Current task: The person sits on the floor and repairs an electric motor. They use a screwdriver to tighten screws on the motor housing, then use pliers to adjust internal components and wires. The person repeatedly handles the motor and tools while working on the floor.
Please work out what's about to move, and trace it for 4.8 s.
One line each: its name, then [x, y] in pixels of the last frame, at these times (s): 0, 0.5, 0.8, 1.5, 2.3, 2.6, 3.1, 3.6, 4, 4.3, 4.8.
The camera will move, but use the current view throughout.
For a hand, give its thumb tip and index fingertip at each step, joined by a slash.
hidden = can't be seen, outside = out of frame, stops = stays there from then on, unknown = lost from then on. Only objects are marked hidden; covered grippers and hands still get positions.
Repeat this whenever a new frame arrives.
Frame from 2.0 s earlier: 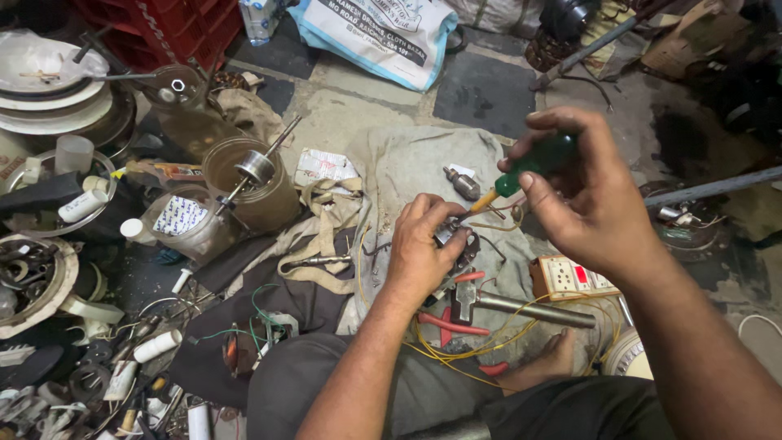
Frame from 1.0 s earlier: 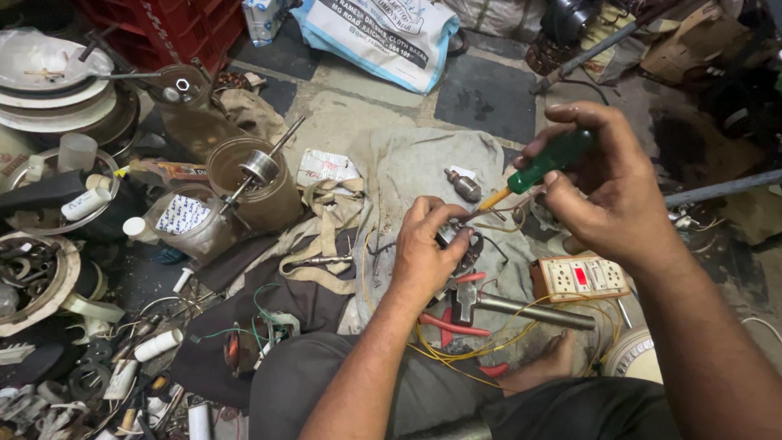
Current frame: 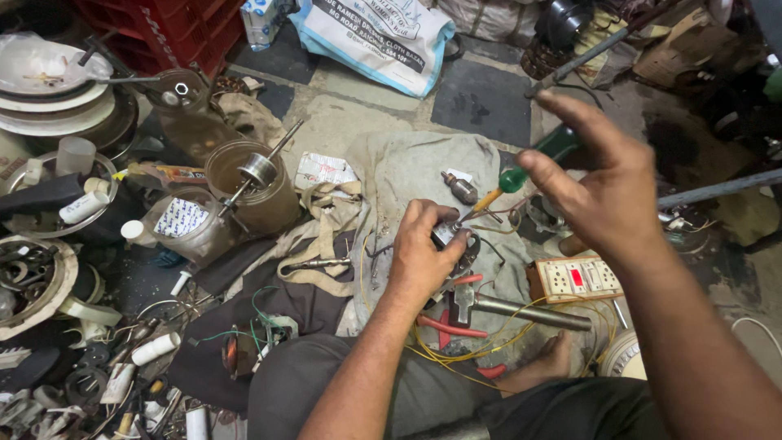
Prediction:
green-handled screwdriver: [513, 178] [508, 177] [509, 176] [504, 176] [503, 177] [497, 187] [546, 305] [529, 302] [485, 342] stops
silver electric motor with wires: [450, 244] [448, 246] [448, 247] [445, 251] [444, 253] [449, 254] [453, 255] [459, 245] [426, 235] [411, 256] [431, 268]
left hand: [464, 234]/[452, 217] [464, 234]/[449, 217] [462, 234]/[451, 221] [461, 233]/[447, 220] [454, 234]/[446, 226] [453, 231]/[457, 216] [459, 235]/[450, 225] [483, 266]/[431, 203] [452, 238]/[389, 198] [346, 245]/[374, 224] [371, 262]/[401, 231]
right hand: [524, 159]/[539, 101] [519, 152]/[535, 90] [530, 153]/[544, 87] [524, 155]/[536, 87] [522, 155]/[535, 90] [520, 176]/[528, 115] [578, 313]/[574, 306] [529, 316]/[536, 300] [542, 323]/[554, 303] [494, 303]/[467, 267] [469, 310]/[483, 264]

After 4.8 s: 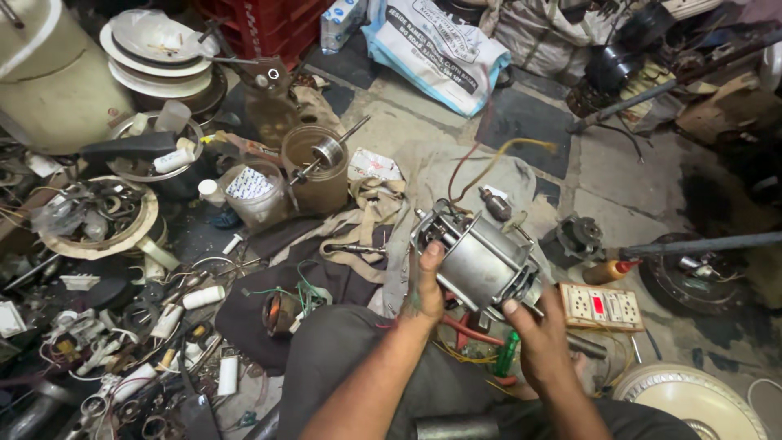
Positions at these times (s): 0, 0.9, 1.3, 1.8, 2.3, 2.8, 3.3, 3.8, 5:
silver electric motor with wires: [480, 263] [486, 277] [497, 279] [488, 277] [463, 255] [457, 252] [453, 247] stops
left hand: [435, 246]/[457, 227] [442, 252]/[443, 221] [463, 280]/[453, 224] [437, 266]/[447, 225] [411, 238]/[442, 237] [403, 234]/[440, 234] [399, 235]/[432, 222] stops
right hand: [510, 305]/[525, 270] [502, 324]/[525, 284] [541, 315]/[524, 285] [522, 320]/[555, 269] [520, 291]/[526, 283] [532, 280]/[518, 306] [524, 278]/[517, 259] [513, 273]/[514, 260] [516, 259]/[529, 276]

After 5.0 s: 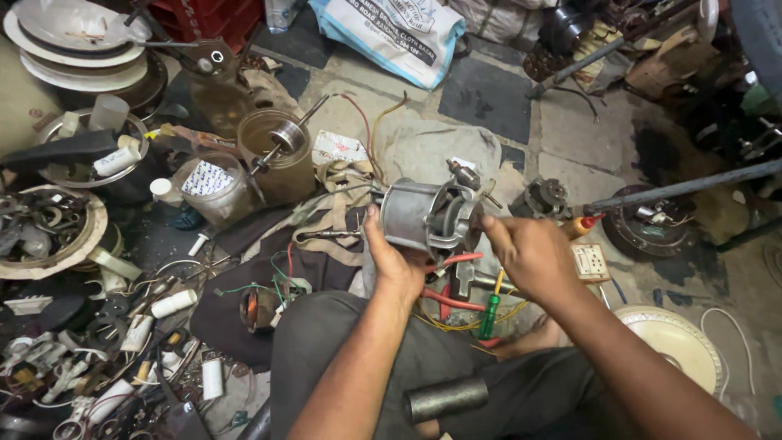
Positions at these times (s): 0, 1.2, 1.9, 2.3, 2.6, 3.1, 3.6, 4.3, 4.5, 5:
green-handled screwdriver: [494, 302] [494, 302] [494, 302] [504, 305] [505, 308] [699, 240] [732, 161] [691, 159] [689, 158] [666, 167]
silver electric motor with wires: [423, 216] [431, 219] [426, 220] [446, 217] [474, 235] [463, 226] stops
left hand: [370, 210]/[401, 197] [380, 212]/[414, 203] [383, 213]/[399, 204] [473, 235]/[416, 194] [493, 262]/[456, 207] [480, 253]/[435, 194] [475, 260]/[439, 193] stops
right hand: [487, 226]/[501, 242] [495, 225]/[503, 243] [522, 231]/[507, 272] [487, 325]/[505, 309] [488, 322]/[503, 319] [667, 253]/[683, 244] [570, 203]/[590, 170] [551, 190]/[576, 164] [549, 189]/[575, 164] [532, 199]/[548, 158]

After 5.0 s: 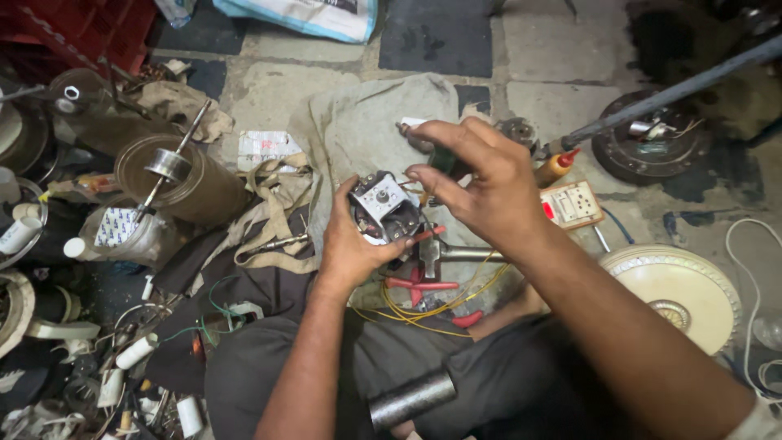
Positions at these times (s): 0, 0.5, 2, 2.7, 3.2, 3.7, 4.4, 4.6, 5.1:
green-handled screwdriver: [437, 171] [432, 161] [478, 158] [461, 164] [464, 167] [458, 167] [436, 176] [429, 182] [415, 194]
right hand: [418, 177]/[414, 125] [418, 170]/[405, 109] [462, 159]/[492, 111] [436, 163]/[459, 123] [438, 160]/[463, 131] [435, 160]/[457, 131] [447, 186]/[441, 155] [460, 197]/[445, 182] [443, 188]/[451, 174]

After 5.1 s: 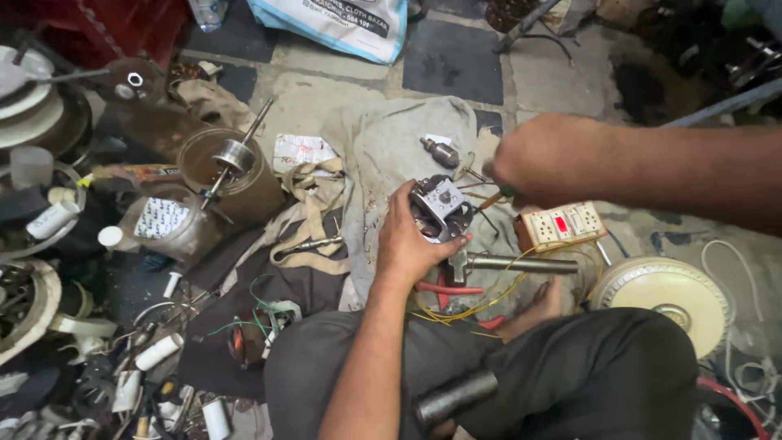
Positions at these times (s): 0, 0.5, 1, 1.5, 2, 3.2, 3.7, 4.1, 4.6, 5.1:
green-handled screwdriver: [506, 192] [509, 187] [499, 199] [504, 202] hidden [419, 185] [417, 186] [415, 187] [492, 310] [485, 300]
silver electric motor with wires: [441, 209] [443, 207] [443, 207] [443, 209] [445, 210] [439, 209] [436, 215] [438, 215] [428, 189] [427, 191]
left hand: [468, 239]/[412, 179] [464, 239]/[414, 179] [465, 240]/[416, 179] [468, 237]/[415, 181] [467, 242]/[416, 180] [466, 235]/[402, 195] [467, 234]/[402, 193] [468, 238]/[394, 190] [451, 220]/[393, 174] [412, 209]/[380, 169]
right hand: [524, 190]/[529, 178] [505, 196]/[541, 196] [508, 207]/[523, 199] [507, 211]/[521, 202] [529, 223]/[517, 202] [456, 176]/[455, 170] [439, 177]/[442, 173] [437, 185]/[455, 176] [504, 302]/[501, 287] [487, 232]/[465, 240]

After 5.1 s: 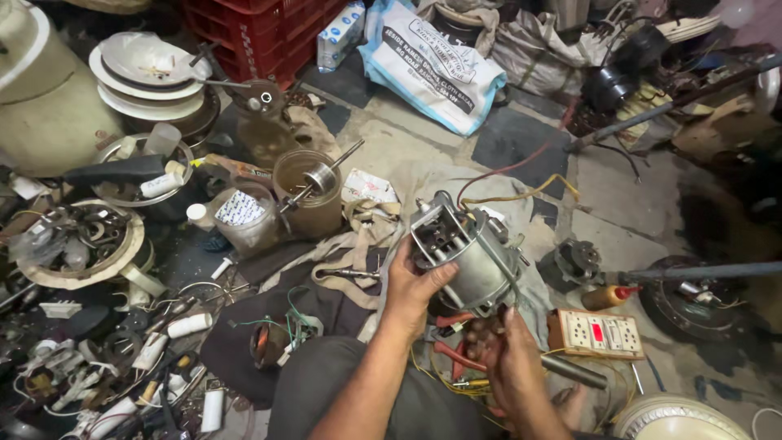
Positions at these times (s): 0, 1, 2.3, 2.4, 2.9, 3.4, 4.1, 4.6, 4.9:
silver electric motor with wires: [469, 259] [468, 269] [445, 246] [445, 248] [450, 262] [476, 275] [472, 269] stops
short steel pipe sleeve: outside outside outside [513, 367] [485, 353] [465, 433] stops
left hand: [454, 268]/[436, 228] [445, 271]/[436, 243] [409, 248]/[430, 236] [408, 249]/[432, 238] [416, 257]/[438, 244] [450, 269]/[457, 251] [451, 262]/[452, 249] [459, 265]/[458, 253] [453, 262]/[447, 246]
right hand: [514, 314]/[492, 315] [544, 310]/[520, 320] [485, 432]/[484, 409] [515, 388]/[532, 364] [480, 380]/[505, 344] [530, 308]/[533, 301] [527, 304]/[528, 303] [526, 305]/[519, 321] [519, 305]/[526, 299]

